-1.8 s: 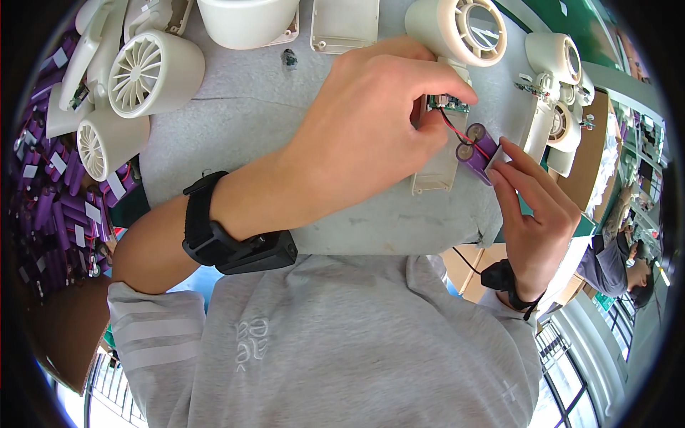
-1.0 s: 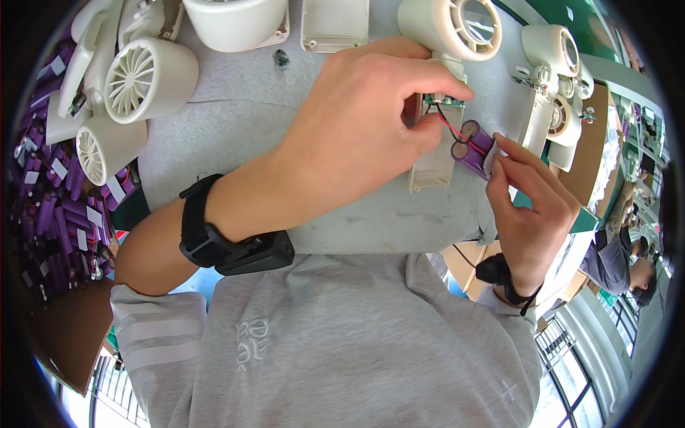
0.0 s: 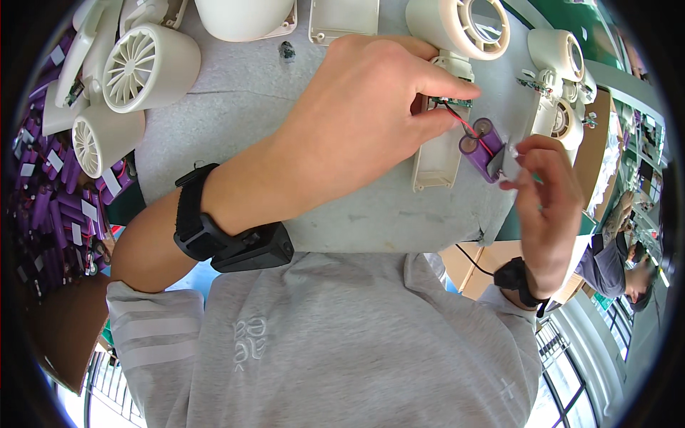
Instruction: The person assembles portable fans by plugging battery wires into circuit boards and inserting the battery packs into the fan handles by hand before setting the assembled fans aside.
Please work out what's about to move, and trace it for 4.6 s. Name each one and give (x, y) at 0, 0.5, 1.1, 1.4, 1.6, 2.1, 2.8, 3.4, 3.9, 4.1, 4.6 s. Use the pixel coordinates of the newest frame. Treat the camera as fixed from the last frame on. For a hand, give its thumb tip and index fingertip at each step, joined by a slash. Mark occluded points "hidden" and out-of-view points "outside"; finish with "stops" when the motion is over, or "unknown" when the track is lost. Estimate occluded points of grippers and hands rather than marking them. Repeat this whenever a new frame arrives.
white handheld fan: (453, 66) (445, 64) (458, 74) (455, 75) (455, 74) (459, 84) (461, 93) (447, 87) (429, 89) (427, 82) hidden
purple battery pack: (484, 150) (479, 143) (476, 216) (465, 211) (459, 197) (449, 176) (448, 180) (437, 166) (419, 150) (416, 149) hidden
left hand: (435, 114)/(463, 89) (438, 114)/(466, 88) (442, 127)/(467, 99) (441, 124)/(467, 97) (439, 117)/(467, 94) (434, 118)/(464, 96) (434, 127)/(464, 100) (414, 149)/(461, 96) (425, 145)/(456, 94) (423, 150)/(454, 95) (431, 127)/(460, 76)
right hand: (530, 169)/(529, 159) (485, 158)/(495, 111) (463, 262)/(464, 149) (444, 246)/(461, 157) (448, 219)/(467, 154) (438, 199)/(455, 136) (444, 203)/(460, 154) (432, 187)/(454, 152) (426, 189)/(445, 116) (420, 188)/(437, 124) (539, 24)/outside

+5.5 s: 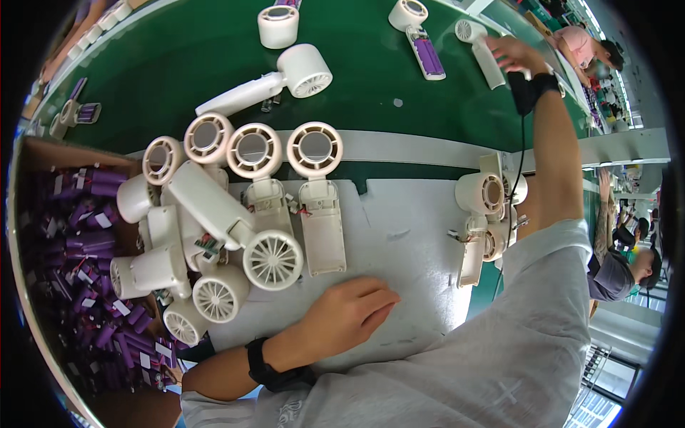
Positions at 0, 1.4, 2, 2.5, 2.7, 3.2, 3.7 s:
white handheld fan: (481, 49) (321, 56) (508, 94) (307, 147) (286, 134) (365, 119) (457, 242)
white handheld fan: (276, 83) (312, 83) (449, 128) (309, 218) (299, 206) (309, 197) (308, 203)
left hand: (387, 307)/(397, 298) (401, 289)/(406, 286) (401, 294)/(404, 291) (405, 309)/(407, 306) (405, 305)/(407, 303) (406, 301)/(410, 299) (417, 287)/(414, 263)
right hand: (483, 43)/(493, 51) (337, 40)/(330, 57) (532, 101)/(482, 97) (360, 94)/(305, 140) (337, 85)/(289, 125) (401, 103)/(346, 97) (476, 234)/(461, 217)

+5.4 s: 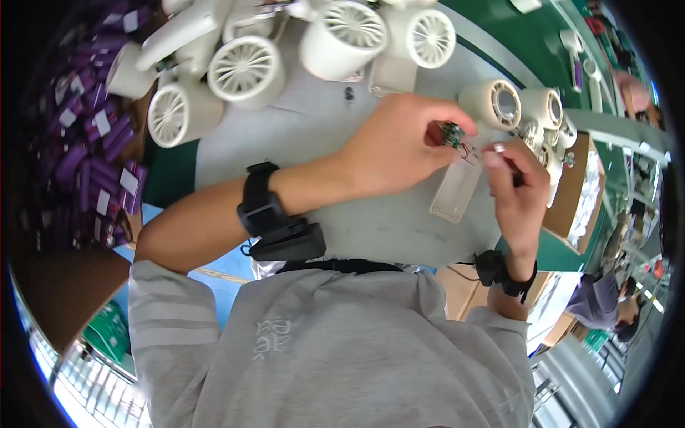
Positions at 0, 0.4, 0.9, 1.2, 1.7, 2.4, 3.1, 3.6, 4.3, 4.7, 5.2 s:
purple battery pack: hidden (493, 190) (496, 180) (497, 183) (484, 201) (501, 177) hidden hidden hidden (480, 202) (485, 200)
small green circuit board: (452, 135) (448, 152) (445, 161) (444, 169) (440, 160) (445, 160) (458, 167) (455, 164) (460, 168) (473, 166) (475, 162)
left hand: (459, 157)/(472, 138) (452, 172)/(458, 148) (449, 178)/(461, 149) (441, 179)/(459, 159) (440, 175)/(455, 160) (455, 182)/(461, 165) (441, 182)/(468, 161) (440, 177)/(465, 158) (443, 175)/(473, 156) (443, 171)/(486, 151) (443, 168)/(471, 149)
right hand: (498, 157)/(493, 158) (457, 177)/(467, 160) (452, 184)/(460, 170) (457, 187)/(462, 174) (472, 195)/(469, 171) (467, 188)/(480, 169) (456, 200)/(466, 183) (463, 192)/(473, 174) (457, 189)/(468, 175) (466, 179)/(478, 165) (469, 178)/(484, 144)

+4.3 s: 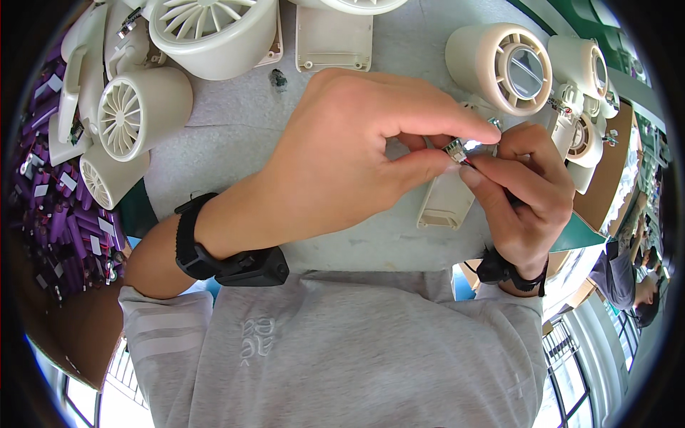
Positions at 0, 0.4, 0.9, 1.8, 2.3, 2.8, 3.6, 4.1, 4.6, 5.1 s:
purple battery pack: hidden (489, 198) (498, 193) (489, 202) (496, 195) (492, 187) (500, 195) (501, 185) stops
small green circuit board: (461, 148) (480, 147) (484, 140) (478, 136) (471, 143) stops
left hand: (434, 161)/(479, 134) (434, 155)/(499, 129) (436, 149)/(476, 123) (438, 146)/(477, 112) (431, 151)/(474, 120) (434, 145)/(472, 112) (441, 146)/(489, 144) (439, 150)/(479, 133) (451, 151)/(494, 123) (446, 154)/(487, 125)
right hand: (459, 174)/(473, 158) (472, 161)/(488, 145) (477, 156)/(497, 113) (477, 152)/(494, 120) (476, 158)/(490, 134) (478, 145)/(497, 126) (498, 161)/(512, 140) (512, 199)/(519, 194) stops

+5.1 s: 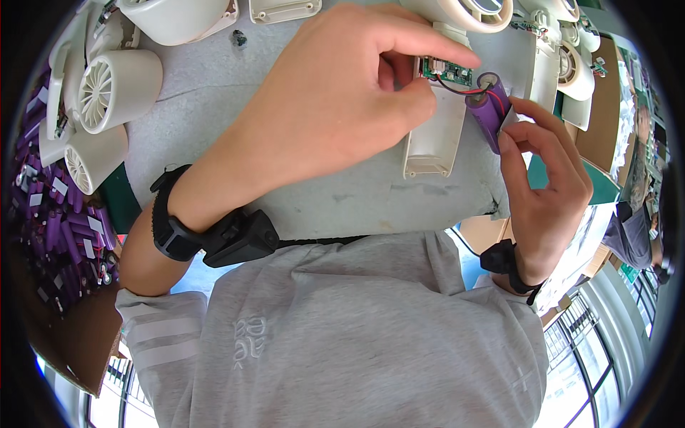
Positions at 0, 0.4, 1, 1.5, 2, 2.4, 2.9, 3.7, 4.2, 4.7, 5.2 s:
white handheld fan: (452, 41) (439, 36) (430, 33) (428, 40) (427, 42) (422, 41) (425, 41) (416, 33) (416, 33) (418, 26) (426, 38)
purple battery pack: (490, 111) (487, 114) (497, 145) (468, 201) (443, 175) (419, 140) (422, 131) (402, 106) (401, 94) (407, 92) (425, 134)
small green circuit board: (445, 72) (437, 69) (430, 69) (428, 78) hidden hidden hidden (423, 85) stops
left hand: (417, 88)/(457, 56) (416, 88)/(457, 64) (395, 86)/(438, 60) (408, 99)/(452, 61) (420, 93)/(454, 65) (424, 96)/(461, 67) (419, 98)/(455, 69) (418, 139)/(476, 77) (407, 148)/(454, 73) (399, 127)/(442, 66) (413, 131)/(439, 70)
right hand: (505, 136)/(510, 127) (601, 151)/(598, 141) (496, 153)/(483, 86) (469, 280)/(444, 136) (450, 217)/(445, 126) (435, 185)/(441, 116) (431, 181)/(442, 132) (421, 184)/(449, 160) (415, 178)/(460, 162) (421, 180)/(441, 122) (415, 186)/(438, 106)

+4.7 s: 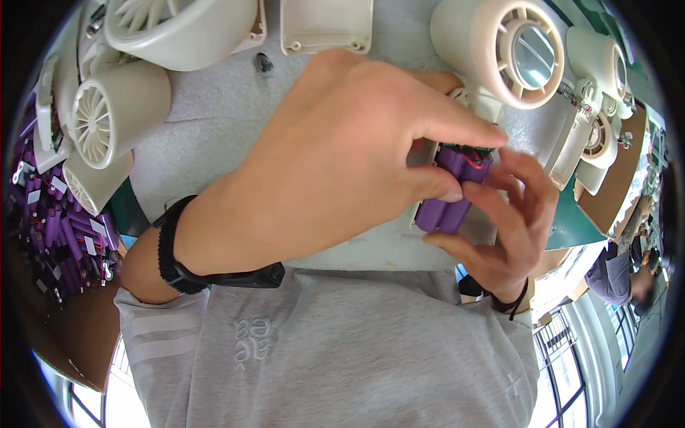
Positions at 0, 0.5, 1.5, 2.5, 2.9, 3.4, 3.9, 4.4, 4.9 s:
white handheld fan: (479, 105) (488, 132) hidden hidden hidden hidden hidden hidden hidden
purple battery pack: (452, 190) (455, 226) hidden hidden hidden hidden hidden hidden hidden
white handheld fan: (588, 96) (588, 96) (588, 96) (613, 96) (539, 84) (548, 93) (557, 102) (499, 101) (500, 117)
purple battery pack: hidden hidden (102, 232) (102, 232) (102, 232) (119, 220) hidden (523, 182) (519, 212)
small green circuit board: hidden hidden hidden hidden hidden hidden hidden (467, 94) (456, 141)
left hand: (424, 181)/(484, 135) (437, 190)/(479, 135) (455, 157)/(499, 107) (523, 143)/(518, 111) (496, 133)/(493, 106) unknown
right hand: (433, 225)/(466, 186) (425, 228)/(468, 169) unknown

